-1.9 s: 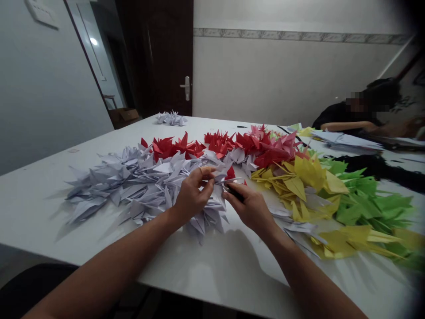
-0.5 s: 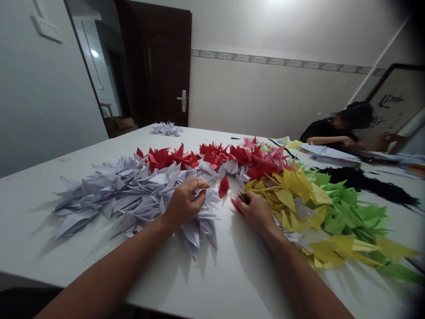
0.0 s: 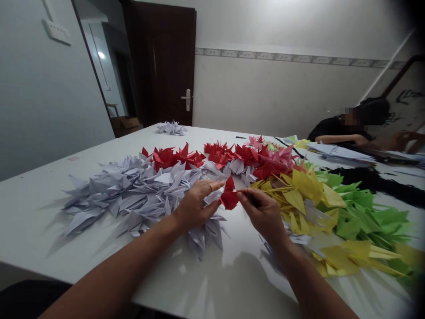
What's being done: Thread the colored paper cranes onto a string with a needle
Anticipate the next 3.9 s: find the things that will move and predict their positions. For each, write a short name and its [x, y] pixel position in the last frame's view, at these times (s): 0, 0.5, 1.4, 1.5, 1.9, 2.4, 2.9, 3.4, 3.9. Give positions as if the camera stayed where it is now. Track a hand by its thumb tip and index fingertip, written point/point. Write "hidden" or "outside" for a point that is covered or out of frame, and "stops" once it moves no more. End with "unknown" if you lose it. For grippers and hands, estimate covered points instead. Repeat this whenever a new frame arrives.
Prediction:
small black pointed tool: [252, 199] [249, 201] [248, 205] [244, 205] [240, 205] [244, 194] [253, 196] [251, 195] [239, 184]
red paper crane: [229, 199] [223, 200] [215, 185] [215, 185] [222, 197] [212, 178] [229, 191] [232, 187] hidden
left hand: [219, 201]/[227, 185] [214, 202]/[226, 187] [211, 190]/[211, 181] [211, 191]/[212, 181] [212, 197]/[220, 186] [211, 190]/[210, 173] [219, 201]/[222, 187] [215, 204]/[223, 202] [216, 208]/[226, 207]
right hand: [239, 194]/[237, 194] [236, 196]/[234, 195] [244, 194]/[235, 189] [240, 196]/[233, 193] [228, 202]/[224, 206] [235, 197]/[233, 194] [236, 194]/[240, 198] [235, 181]/[241, 187] [234, 186]/[232, 183]

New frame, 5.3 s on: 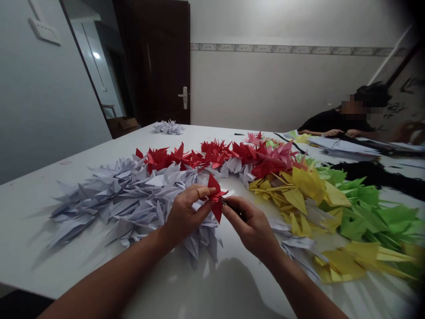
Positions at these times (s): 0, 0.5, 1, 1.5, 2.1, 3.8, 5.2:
small black pointed tool: [234, 210] [234, 206] [234, 209] [239, 206] [228, 213] hidden [223, 198]
red paper crane: [216, 197] [209, 183] [213, 187] [206, 190] [214, 200] hidden hidden
left hand: [214, 200]/[218, 191] [206, 186]/[204, 186] [210, 191]/[208, 189] [199, 194]/[205, 178] [196, 195]/[207, 185] [186, 184]/[194, 182] [208, 190]/[205, 186]
right hand: [224, 208]/[221, 204] [225, 208]/[222, 204] [224, 210]/[220, 207] [228, 203]/[228, 202] [212, 211]/[212, 203] unknown

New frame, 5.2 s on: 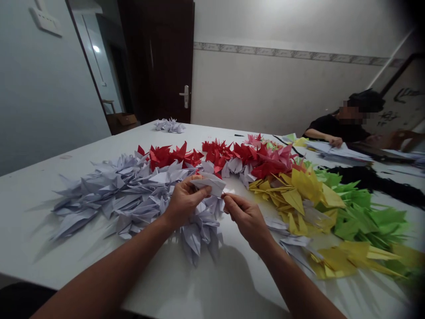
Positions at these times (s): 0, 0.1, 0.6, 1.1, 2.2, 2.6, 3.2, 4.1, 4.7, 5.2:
small black pointed tool: [226, 198] [224, 203] [234, 202] [208, 165] [217, 200] [221, 202] stops
white paper crane: [211, 184] [208, 188] [206, 203] hidden hidden hidden hidden hidden hidden hidden
white paper crane: hidden hidden hidden [202, 169] [194, 173] [200, 176] [202, 178] stops
left hand: [212, 190]/[209, 186] [210, 189]/[207, 184] [211, 202]/[212, 195] [203, 197]/[207, 199] [203, 181]/[198, 174] [210, 187]/[207, 181] stops
right hand: [224, 200]/[217, 205] [225, 198]/[218, 206] [222, 197]/[221, 199] [206, 169]/[206, 168] [214, 200]/[211, 195] stops

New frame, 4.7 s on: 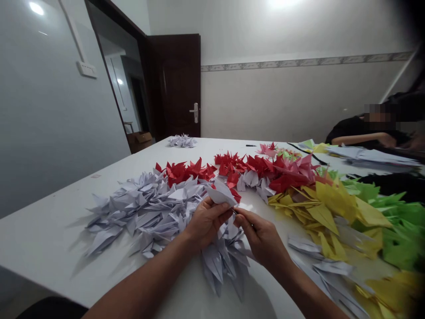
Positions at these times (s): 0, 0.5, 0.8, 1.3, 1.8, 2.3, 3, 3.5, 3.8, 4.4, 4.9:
small black pointed tool: [242, 217] [242, 218] [242, 218] [242, 218] [242, 217] [241, 218] [244, 222] [261, 210] [259, 211] [239, 190] [217, 177]
white paper crane: [221, 193] [221, 193] [222, 193] [222, 194] [221, 193] [222, 194] [220, 191] [213, 185] [214, 199] hidden hidden
left hand: [231, 203]/[228, 197] [231, 203]/[228, 197] [231, 204]/[228, 197] [231, 204]/[228, 197] [231, 203]/[228, 197] [231, 204]/[227, 197] [228, 200]/[224, 195] [214, 195]/[214, 183] [201, 201]/[215, 190] [194, 187]/[201, 181] [191, 187]/[198, 180]
right hand: [238, 216]/[229, 207] [238, 215]/[229, 207] [238, 216]/[229, 209] [239, 216]/[228, 209] [238, 216]/[229, 209] [237, 217]/[229, 208] [235, 220]/[228, 210] [249, 206]/[247, 201] [248, 208]/[246, 204] [233, 193]/[233, 195] [213, 183]/[215, 181]

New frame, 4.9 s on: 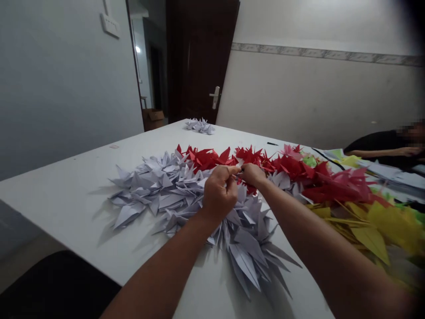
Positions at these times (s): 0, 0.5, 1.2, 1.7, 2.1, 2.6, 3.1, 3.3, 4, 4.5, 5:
small black pointed tool: [242, 171] [281, 166] [292, 231] [292, 230] [292, 231] [290, 229] [297, 229] [305, 231] [296, 232] [315, 206] [328, 218]
white paper crane: hidden [260, 166] [270, 189] [281, 199] [282, 200] [281, 199] [275, 191] [275, 202] [286, 215] hidden hidden
white paper crane: hidden hidden hidden hidden hidden hidden hidden hidden hidden [305, 200] [290, 204]
left hand: [230, 179]/[240, 173] [243, 185]/[248, 165] [274, 199]/[263, 191] [287, 212]/[273, 200] [287, 213]/[273, 201] [286, 213]/[274, 202] [279, 204]/[264, 193] [278, 204]/[265, 193] [269, 210]/[278, 202] [236, 189]/[249, 183] [266, 201]/[269, 185]
right hand: [237, 177]/[238, 175] [264, 167]/[263, 171] [282, 226]/[271, 212] [279, 225]/[270, 216] [280, 225]/[271, 218] [278, 225]/[270, 218] [285, 224]/[276, 217] [292, 225]/[278, 217] [282, 229]/[274, 235] [310, 205]/[310, 195] [314, 208]/[307, 201]

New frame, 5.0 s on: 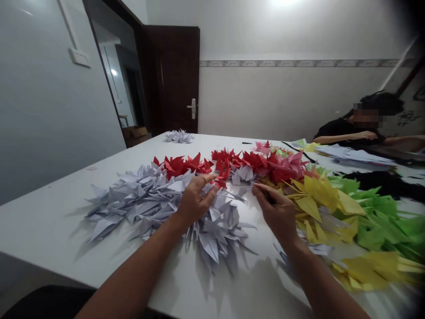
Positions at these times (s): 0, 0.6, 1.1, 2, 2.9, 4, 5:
small black pointed tool: [267, 196] [263, 206] [257, 210] [249, 204] [251, 200] [268, 195] hidden
white paper crane: [242, 191] [234, 191] [228, 182] [229, 192] [233, 194] [215, 178] hidden
left hand: [218, 191]/[218, 178] [222, 194]/[224, 181] [228, 199]/[217, 171] [220, 199]/[229, 180] [224, 203]/[235, 194] [206, 193]/[219, 174] [208, 190]/[217, 187]
right hand: [256, 190]/[254, 185] [247, 199]/[245, 191] [242, 205]/[241, 196] [240, 202]/[238, 193] [246, 200]/[239, 189] [257, 190]/[257, 183] [243, 177]/[244, 175]

